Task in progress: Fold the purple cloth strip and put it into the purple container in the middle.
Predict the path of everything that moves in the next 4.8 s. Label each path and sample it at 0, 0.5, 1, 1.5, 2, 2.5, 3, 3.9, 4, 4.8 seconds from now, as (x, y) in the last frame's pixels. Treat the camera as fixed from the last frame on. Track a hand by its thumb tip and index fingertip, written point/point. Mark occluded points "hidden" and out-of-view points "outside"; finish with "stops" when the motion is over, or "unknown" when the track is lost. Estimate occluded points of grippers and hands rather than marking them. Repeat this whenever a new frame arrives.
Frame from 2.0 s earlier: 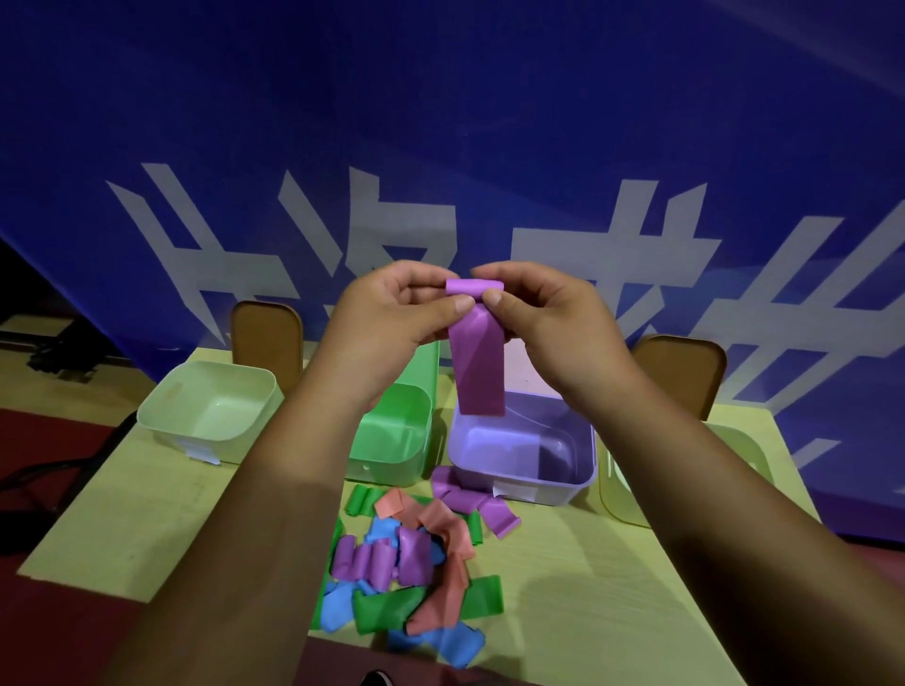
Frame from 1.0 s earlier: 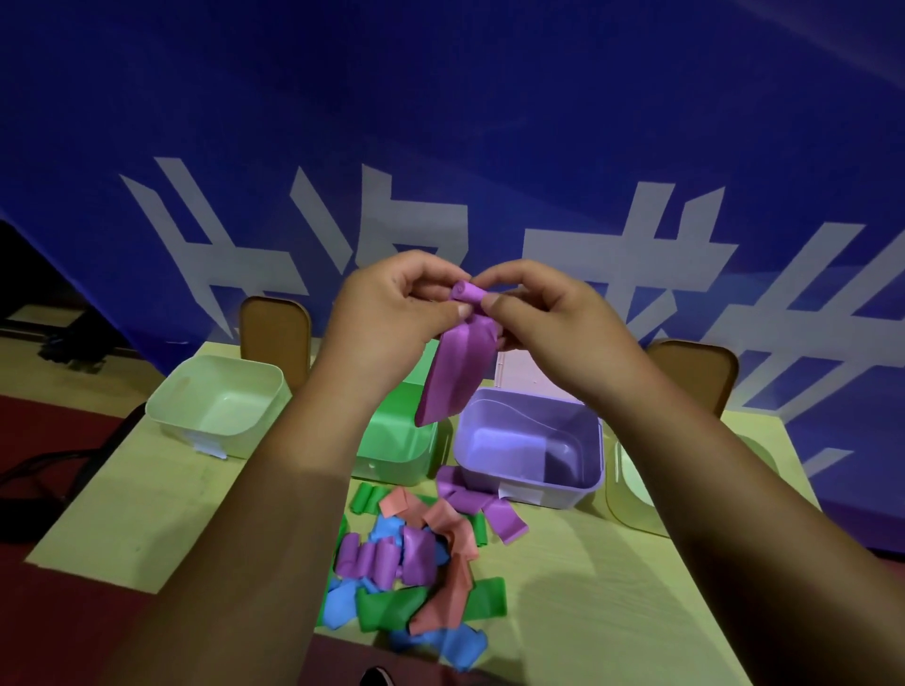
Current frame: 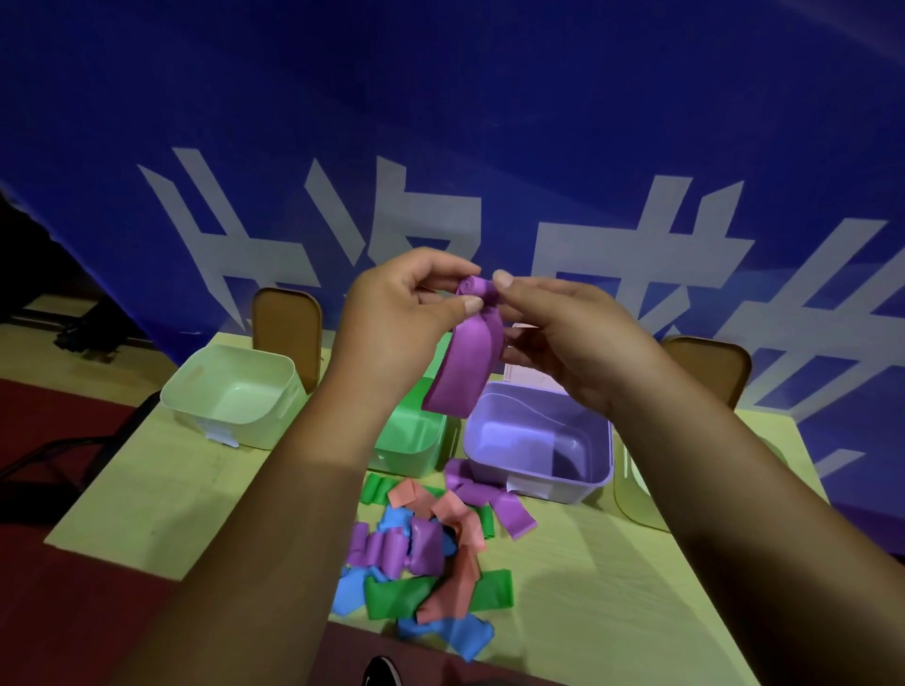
purple cloth strip: (468, 349) (492, 333) (499, 334) (504, 325) (496, 320) (497, 320) (503, 319) (510, 330) (510, 330) (505, 312)
left hand: (473, 301)/(473, 268) (472, 295)/(473, 264) (480, 285)/(479, 264) (488, 282)/(481, 267) (479, 281)/(475, 256) (482, 287)/(480, 272) (483, 295)/(480, 268) (492, 314)/(486, 280) (490, 305)/(483, 285) (482, 302)/(481, 281)
right hand: (499, 286)/(484, 294) (505, 287)/(498, 277) (517, 270)/(504, 274) (525, 269)/(511, 260) (515, 271)/(508, 256) (512, 283)/(508, 263) (518, 275)/(510, 267) (523, 293)/(520, 281) (524, 296)/(524, 280) (514, 296)/(515, 272)

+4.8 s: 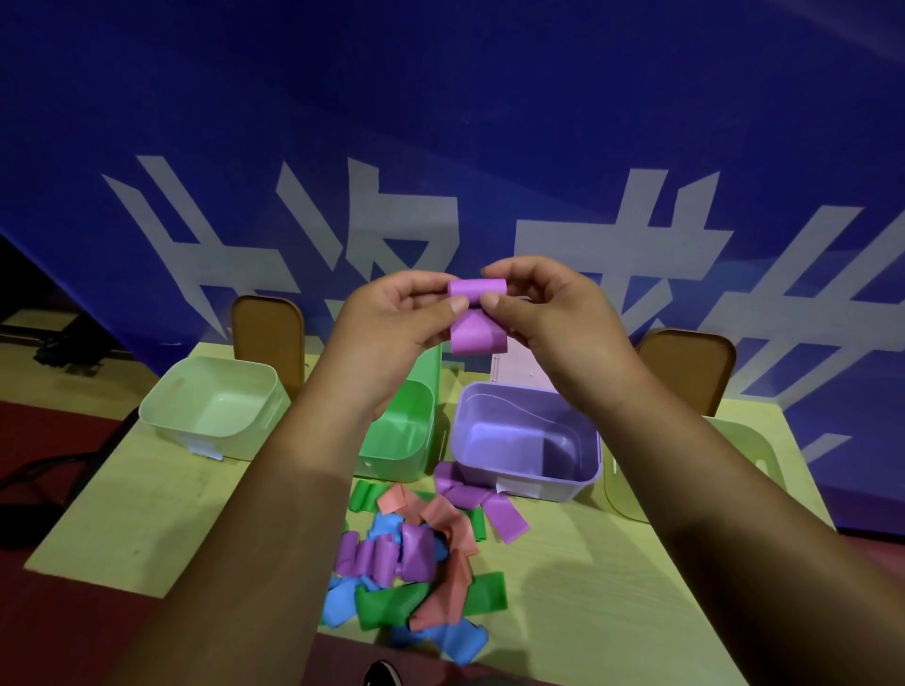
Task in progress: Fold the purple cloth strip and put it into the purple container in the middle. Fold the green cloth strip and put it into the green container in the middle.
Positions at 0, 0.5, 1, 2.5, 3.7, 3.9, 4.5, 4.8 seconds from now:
purple cloth strip: (478, 317) (483, 302) (496, 301) hidden (562, 447) stops
left hand: (457, 307)/(455, 285) (469, 304)/(470, 283) (479, 309)/(481, 269) (564, 436)/(558, 437) (537, 425)/(541, 427) (522, 428)/(526, 428) (424, 508)/(428, 505) (402, 551)/(404, 529)
right hand: (489, 299)/(488, 274) (495, 293)/(494, 278) (508, 305)/(501, 292) (597, 411)/(584, 415) (596, 414)/(589, 414) (581, 432)/(577, 431) (471, 523)/(464, 530) (443, 540)/(436, 537)

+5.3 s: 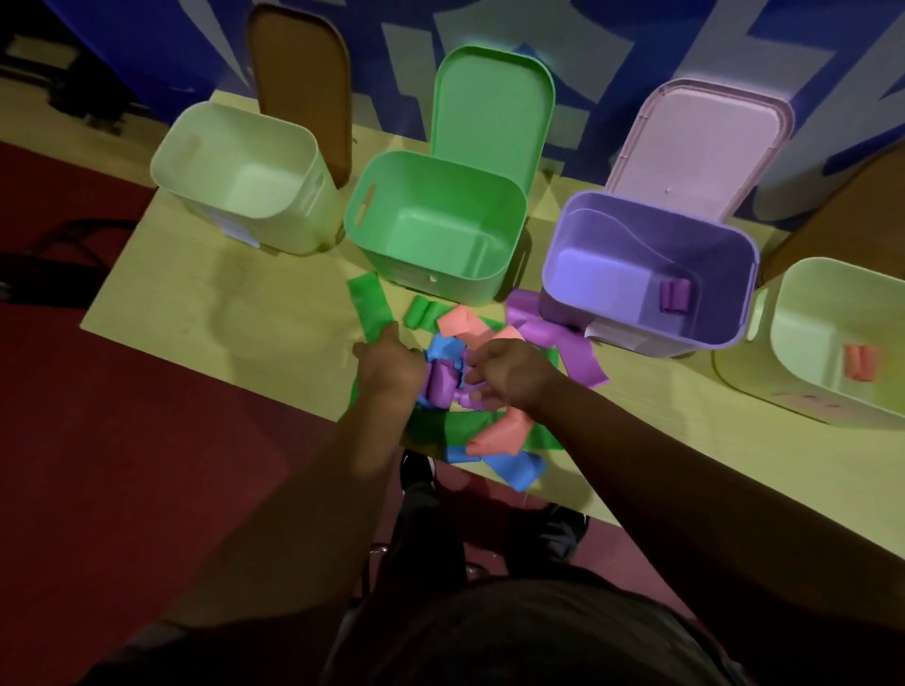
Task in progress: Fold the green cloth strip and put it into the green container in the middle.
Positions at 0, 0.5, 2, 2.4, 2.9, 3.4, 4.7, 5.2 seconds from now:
green cloth strip: (373, 314) (396, 349) (637, 119) (669, 124) (623, 208) (561, 190) (691, 182) (684, 82)
left hand: (406, 352)/(394, 329) (394, 324)/(382, 316) (573, 110)/(604, 74) (710, 36)/(695, 78) (666, 112)/(670, 124) (590, 120)/(603, 129) (775, 18)/(789, 4) outside
right hand: (476, 373)/(467, 373) (458, 353)/(443, 357) (741, 61)/(706, 128) (800, 56)/(725, 129) (682, 177)/(708, 127) (634, 221)/(613, 148) (812, 68)/(772, 79) (648, 228)/(635, 191)

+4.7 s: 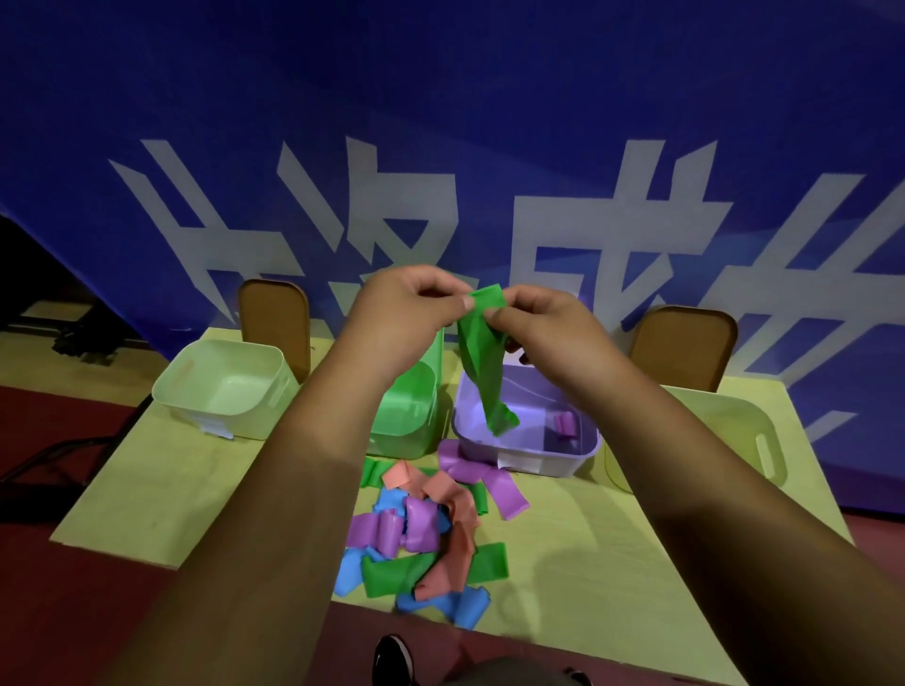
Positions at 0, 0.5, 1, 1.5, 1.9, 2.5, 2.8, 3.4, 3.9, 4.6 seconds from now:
green cloth strip: (484, 356) (471, 310) (459, 334) (457, 320) (467, 315) (470, 314) (463, 294) (488, 311) (498, 307) (506, 311)
left hand: (469, 297)/(472, 293) (450, 232)/(456, 230) (421, 256)/(428, 256) (388, 233)/(396, 232) (403, 254)/(406, 255) (435, 235)/(441, 236) (465, 236)/(471, 232) (469, 230)/(476, 224) (480, 234)/(484, 221) (493, 244)/(498, 241)
right hand: (496, 310)/(484, 315) (474, 382)/(463, 364) (495, 363)/(490, 353) (491, 390)/(494, 391) (475, 372)/(475, 367) (504, 404)/(513, 372) (499, 284)/(502, 257) (497, 233)/(491, 235) (513, 233)/(507, 233) (528, 235)/(523, 236)

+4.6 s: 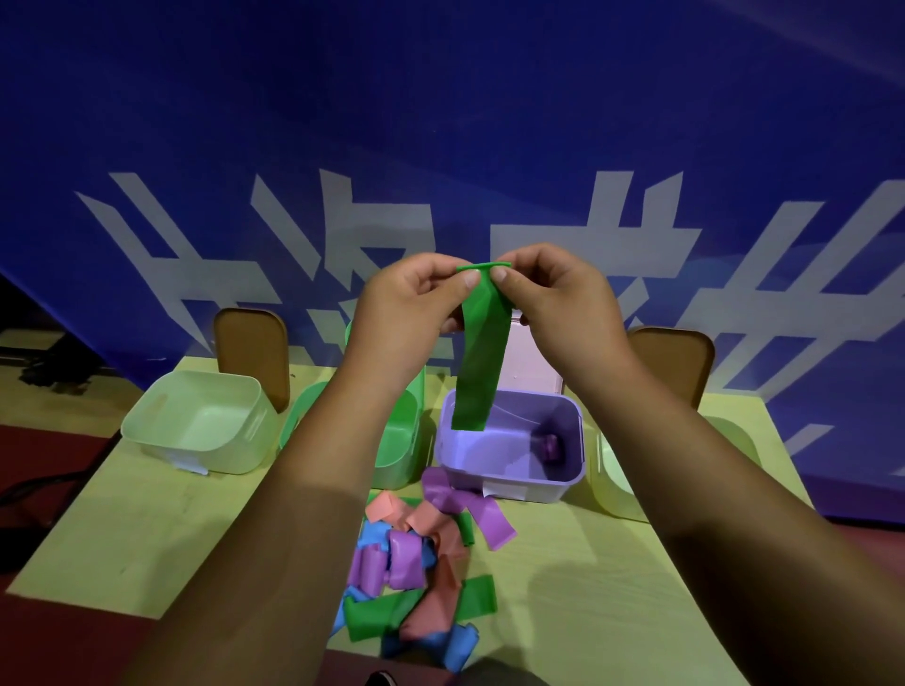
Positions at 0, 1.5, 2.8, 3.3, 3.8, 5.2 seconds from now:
green cloth strip: (482, 345) (500, 348) (506, 335) (502, 340) (504, 338) (509, 346)
left hand: (467, 279)/(472, 275) (474, 268)/(489, 265) (484, 252)/(495, 261) (481, 246)/(494, 259) (484, 250)/(493, 258) (490, 281)/(499, 269)
right hand: (501, 269)/(497, 271) (519, 263)/(515, 264) (519, 261)/(517, 266) (518, 260)/(516, 266) (521, 257)/(518, 263) (529, 278)/(517, 266)

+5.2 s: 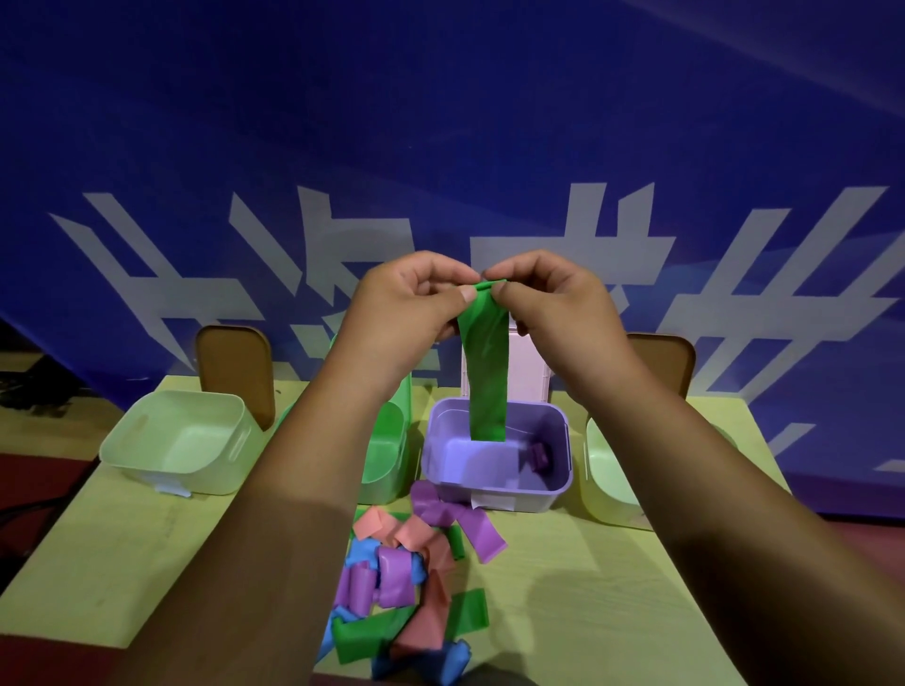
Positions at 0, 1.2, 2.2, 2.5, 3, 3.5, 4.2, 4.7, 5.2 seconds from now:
green cloth strip: (486, 359) (479, 363) (476, 375) (454, 360) (459, 365) (444, 358) (442, 347) (446, 336) (437, 348)
left hand: (466, 295)/(474, 284) (464, 292)/(462, 276) (449, 297)/(445, 283) (440, 301)/(430, 274) (439, 298)/(427, 273) (431, 301)/(422, 280) (419, 284)/(405, 279) (429, 276)/(416, 267) (428, 268)/(418, 261)
right hand: (504, 291)/(492, 280) (490, 281)/(479, 265) (481, 298)/(479, 278) (469, 295)/(467, 281) (465, 287)/(459, 271) (451, 283)/(447, 278) (449, 289)/(451, 270) (451, 273)/(451, 265) (453, 266)/(449, 268)

